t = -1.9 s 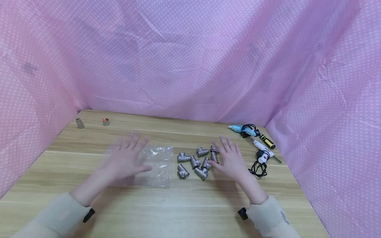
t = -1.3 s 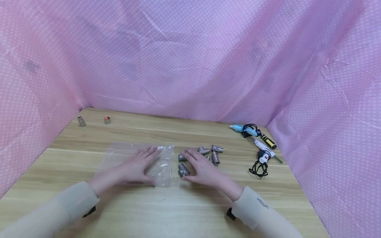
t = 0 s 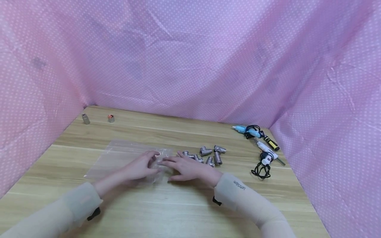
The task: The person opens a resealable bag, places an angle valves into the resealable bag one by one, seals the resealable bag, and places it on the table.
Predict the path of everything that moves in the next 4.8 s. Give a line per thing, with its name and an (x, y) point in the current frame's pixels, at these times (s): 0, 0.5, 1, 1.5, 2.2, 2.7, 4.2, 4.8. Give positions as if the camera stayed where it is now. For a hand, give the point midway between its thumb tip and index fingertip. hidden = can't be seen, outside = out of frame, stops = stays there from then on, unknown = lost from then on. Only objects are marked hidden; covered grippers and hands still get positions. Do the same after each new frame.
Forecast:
clear resealable plastic bag: (130, 163) (128, 164) (129, 164) (131, 166) (136, 162) stops
left hand: (157, 163) (152, 164) (152, 162) (148, 161) (140, 154) (144, 146) (151, 151) (153, 156)
right hand: (160, 173) (162, 175) (163, 172) (164, 167) (169, 165) (170, 172) stops

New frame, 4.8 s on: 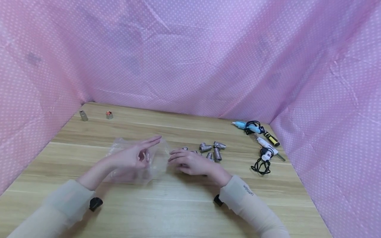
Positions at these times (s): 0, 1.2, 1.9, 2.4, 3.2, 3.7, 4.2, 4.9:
clear resealable plastic bag: (136, 161) (136, 158) (136, 157) (138, 158) (141, 156) stops
silver angle valve: hidden (179, 160) (164, 157) (156, 162) stops
silver angle valve: (185, 149) hidden hidden hidden (187, 154) (187, 153) (188, 147) (172, 148)
left hand: (152, 153) (154, 152) (157, 150) (155, 151) (156, 149) stops
right hand: (171, 168) (176, 162) (161, 158) (165, 157) (183, 154) (183, 153) (186, 148) (169, 149)

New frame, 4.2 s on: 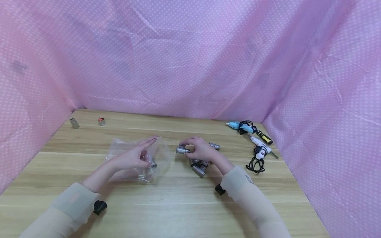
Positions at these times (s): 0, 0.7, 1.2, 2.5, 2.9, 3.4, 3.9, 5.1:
silver angle valve: (182, 149) (165, 151) (160, 154) (160, 158) stops
silver angle valve: (199, 171) (199, 171) (199, 171) (199, 171) (199, 171) (199, 171) (198, 165) (164, 152)
right hand: (180, 150) (163, 152) (156, 156) (193, 162) (198, 174) (198, 175) (196, 170) (162, 155)

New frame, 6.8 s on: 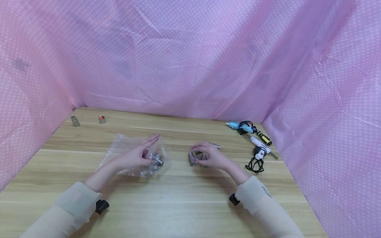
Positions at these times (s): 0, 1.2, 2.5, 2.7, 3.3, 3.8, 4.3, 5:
silver angle valve: (192, 159) (193, 153) (156, 157) (156, 156) (160, 154) stops
right hand: (192, 158) (189, 155) (153, 158) (152, 157) (167, 154) (190, 153) (202, 161) (200, 162)

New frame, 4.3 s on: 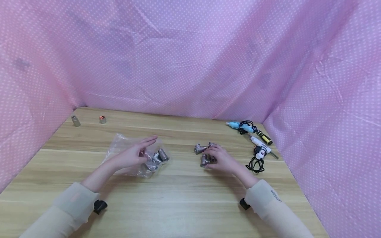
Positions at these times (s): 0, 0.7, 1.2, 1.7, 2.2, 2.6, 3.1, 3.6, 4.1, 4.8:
silver angle valve: (205, 160) (204, 161) (188, 156) (167, 153) (154, 159) stops
right hand: (203, 161) (201, 162) (185, 156) (164, 154) (151, 160) (148, 162) (156, 158) (181, 151) (204, 154) (210, 158)

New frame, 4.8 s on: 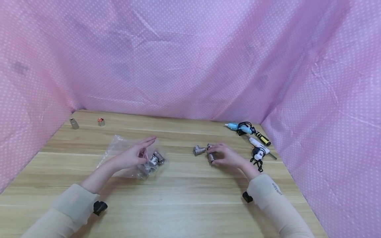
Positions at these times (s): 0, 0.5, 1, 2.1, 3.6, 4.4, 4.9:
silver angle valve: (211, 157) (209, 157) (200, 156) (159, 154) stops
right hand: (209, 159) (206, 159) (197, 157) (156, 155) (168, 149) (196, 149) (197, 150)

